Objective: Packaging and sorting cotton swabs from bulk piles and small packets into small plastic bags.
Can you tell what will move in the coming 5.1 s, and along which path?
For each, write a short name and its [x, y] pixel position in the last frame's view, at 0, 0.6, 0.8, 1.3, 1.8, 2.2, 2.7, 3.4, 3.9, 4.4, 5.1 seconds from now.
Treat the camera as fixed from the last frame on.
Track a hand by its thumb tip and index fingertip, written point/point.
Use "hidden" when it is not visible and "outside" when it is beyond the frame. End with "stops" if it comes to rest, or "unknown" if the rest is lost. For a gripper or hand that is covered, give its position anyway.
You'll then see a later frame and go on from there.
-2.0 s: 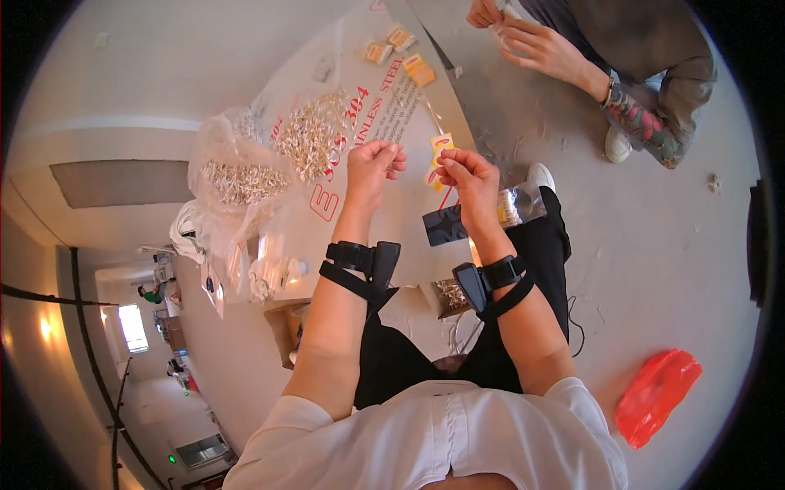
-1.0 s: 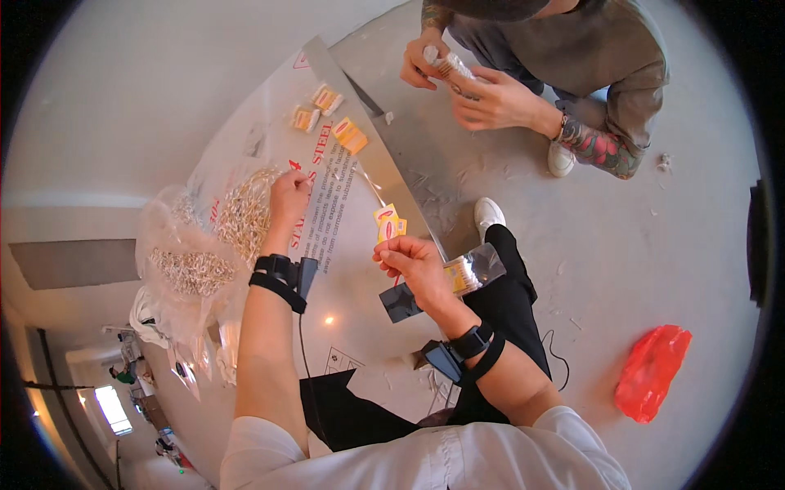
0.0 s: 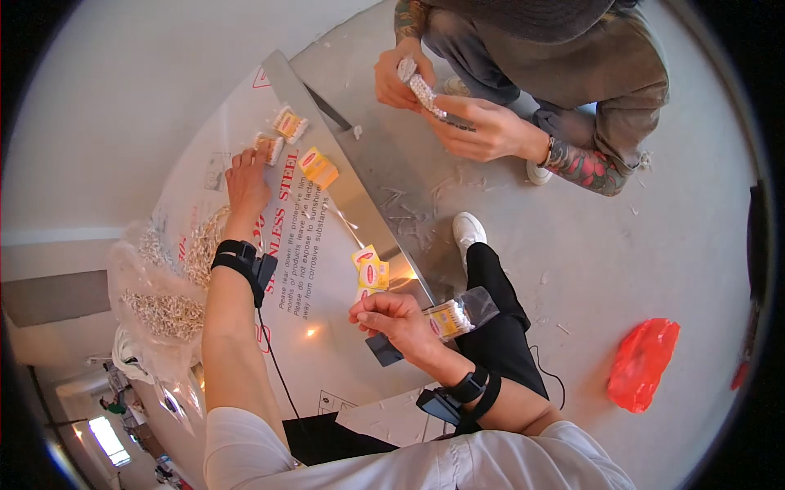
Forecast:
clear packet of cotton swabs with yellow label: [426, 96] [426, 96] [426, 96] [421, 143] [404, 159] [380, 192] [330, 343] [332, 404] [336, 457] outside [345, 481]
left hand: [257, 180]/[263, 145] [349, 134]/[350, 99] [395, 139]/[403, 94] [390, 148]/[409, 122] [382, 153]/[396, 141] [372, 179]/[373, 161] [339, 270]/[331, 256] [330, 308]/[322, 306] [332, 353]/[324, 359] [341, 392]/[333, 395] [311, 398]/[312, 388]
right hand: [360, 314]/[352, 315] [363, 307]/[354, 309] [366, 302]/[359, 305] [364, 304]/[357, 306] [363, 304]/[356, 306] [363, 299]/[360, 308] [366, 296]/[361, 299] [353, 322]/[350, 320] [377, 294]/[351, 309] [356, 348]/[336, 334] [362, 366]/[349, 342]

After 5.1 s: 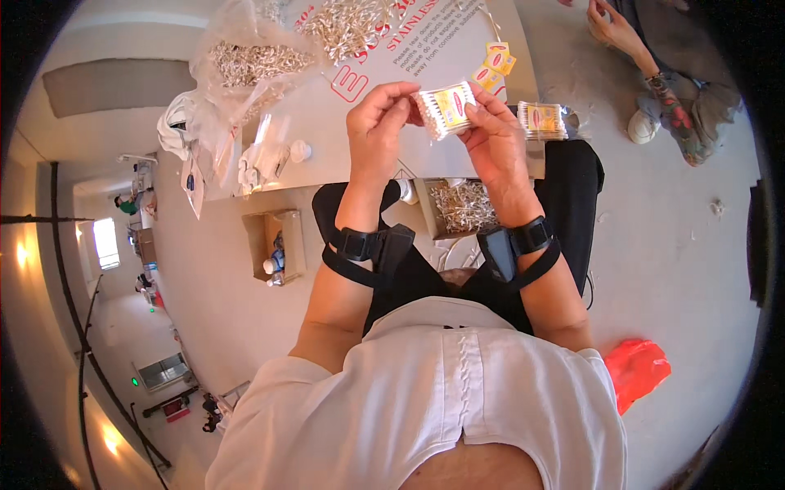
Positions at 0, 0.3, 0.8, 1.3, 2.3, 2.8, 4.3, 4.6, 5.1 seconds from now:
clear packet of cotton swabs with yellow label: [446, 109] [448, 107] [441, 110] [449, 107] [453, 108] [459, 136] [455, 130] [451, 125] [467, 131]
left hand: [410, 99]/[417, 91] [432, 121]/[428, 117] [439, 126]/[418, 115] [449, 129]/[443, 115] [448, 130]/[444, 115] [436, 136]/[432, 131] [485, 148]/[481, 141] [480, 144]/[475, 139] [477, 137]/[468, 126]
right hand: [469, 103]/[464, 85] [468, 108]/[469, 93] [458, 119]/[452, 109] [456, 124]/[447, 110] [459, 122]/[449, 107] [483, 141]/[483, 150] [494, 141]/[492, 150] [491, 139]/[490, 151] [484, 131]/[483, 141]

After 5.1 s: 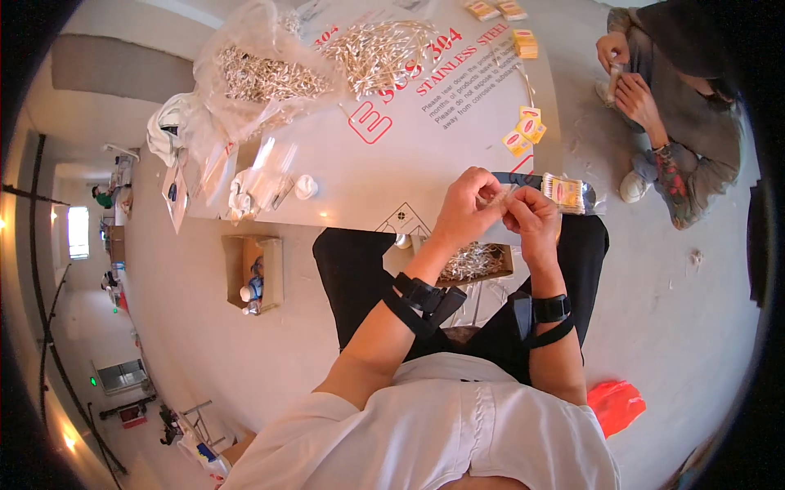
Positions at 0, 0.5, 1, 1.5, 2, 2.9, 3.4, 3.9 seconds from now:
clear packet of cotton swabs with yellow label: [493, 196] [505, 194] [506, 185] stops
right hand: [509, 199]/[508, 208] [518, 189]/[509, 208] [518, 182]/[507, 197] [516, 184]/[505, 196] [516, 184]/[506, 195] [517, 185]/[507, 196] [511, 188]/[504, 197] [508, 190]/[503, 196]

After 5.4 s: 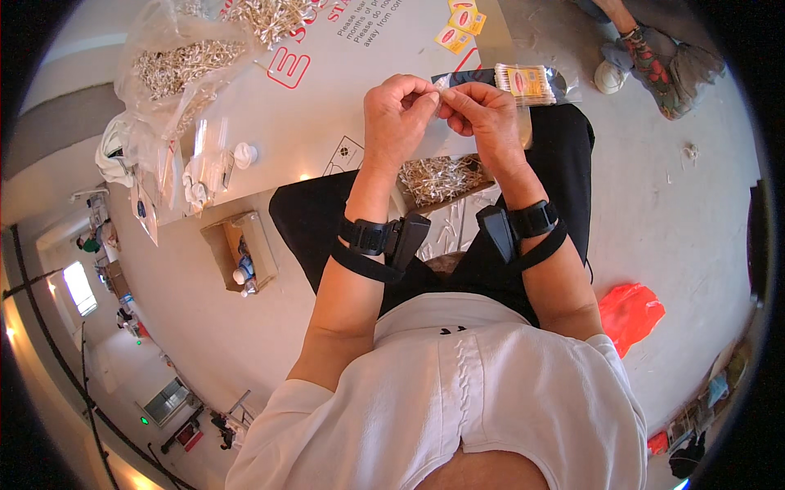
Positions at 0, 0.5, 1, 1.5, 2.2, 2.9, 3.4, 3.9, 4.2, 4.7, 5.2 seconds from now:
clear packet of cotton swabs with yellow label: [440, 87] [447, 88] [452, 91] [437, 108] [438, 102] [428, 104] [431, 104] [425, 100] [420, 95] [434, 86] [443, 86]
left hand: [434, 97]/[435, 97] [448, 103]/[445, 99] [447, 103]/[444, 104] [426, 96]/[425, 102] [428, 103]/[423, 109] [417, 99]/[417, 107] [421, 98]/[417, 106] [416, 103]/[399, 105] [410, 93]/[396, 86] [433, 98]/[401, 70] [455, 106]/[431, 76]
right hand: [447, 90]/[443, 98] [455, 88]/[451, 99] [459, 95]/[457, 108] [456, 100]/[456, 112] [449, 100]/[453, 113] [443, 105]/[450, 101] [449, 108]/[446, 103] [455, 104]/[451, 102] [452, 103]/[448, 97] [464, 92]/[450, 83] [454, 97]/[435, 86]

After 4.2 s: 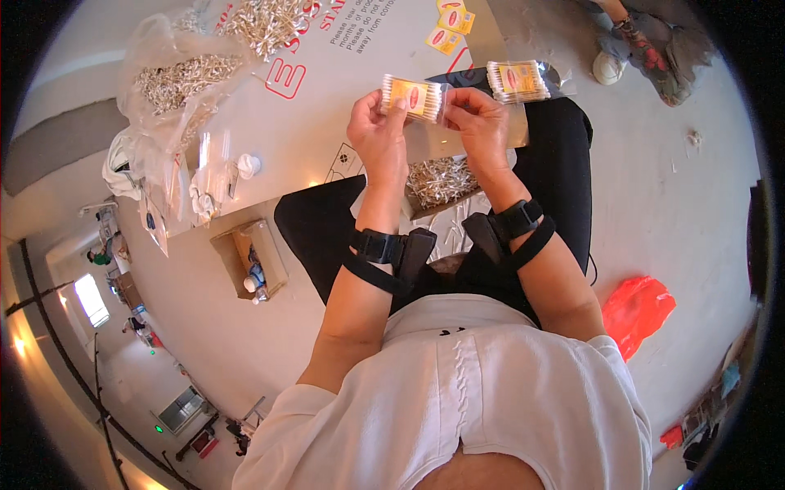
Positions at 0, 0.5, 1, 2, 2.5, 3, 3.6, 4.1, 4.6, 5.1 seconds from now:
clear packet of cotton swabs with yellow label: [413, 98] [425, 89] [433, 89] [438, 84] [435, 86] [431, 84] [407, 93] [402, 96] [420, 87] [403, 97]
left hand: [403, 98]/[389, 91] [423, 101]/[390, 76] [445, 108]/[418, 80] [447, 105]/[441, 88] [444, 105]/[436, 84] [431, 98]/[414, 76] [384, 99]/[384, 98] [375, 97]/[374, 94] [398, 88]/[385, 80] [368, 100]/[382, 92]
right hand: [445, 104]/[442, 98] [456, 92]/[442, 84] [446, 98]/[428, 88] [448, 100]/[428, 87] [450, 99]/[428, 86] [455, 95]/[436, 83] [434, 101]/[433, 84] [430, 106]/[429, 90] [454, 98]/[445, 82] [426, 109]/[432, 92]

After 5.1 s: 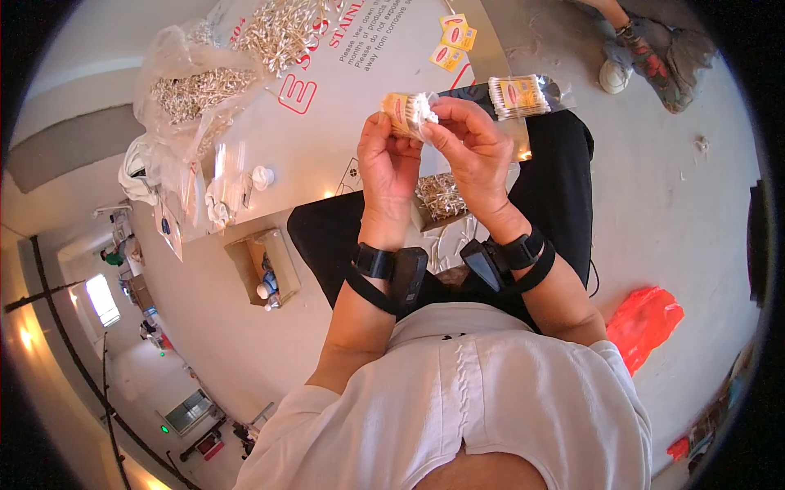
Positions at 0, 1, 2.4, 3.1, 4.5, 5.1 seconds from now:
clear packet of cotton swabs with yellow label: [408, 115] [403, 118] [399, 126] [399, 123] hidden [360, 130]
small bunch of loose cotton swabs: hidden hidden [431, 134] [436, 134] [433, 100] [411, 90]
right hand: [429, 128]/[434, 111] [439, 120]/[443, 121] [430, 139]/[437, 151] [426, 139]/[435, 152] [440, 109]/[439, 123] [432, 100]/[440, 97]

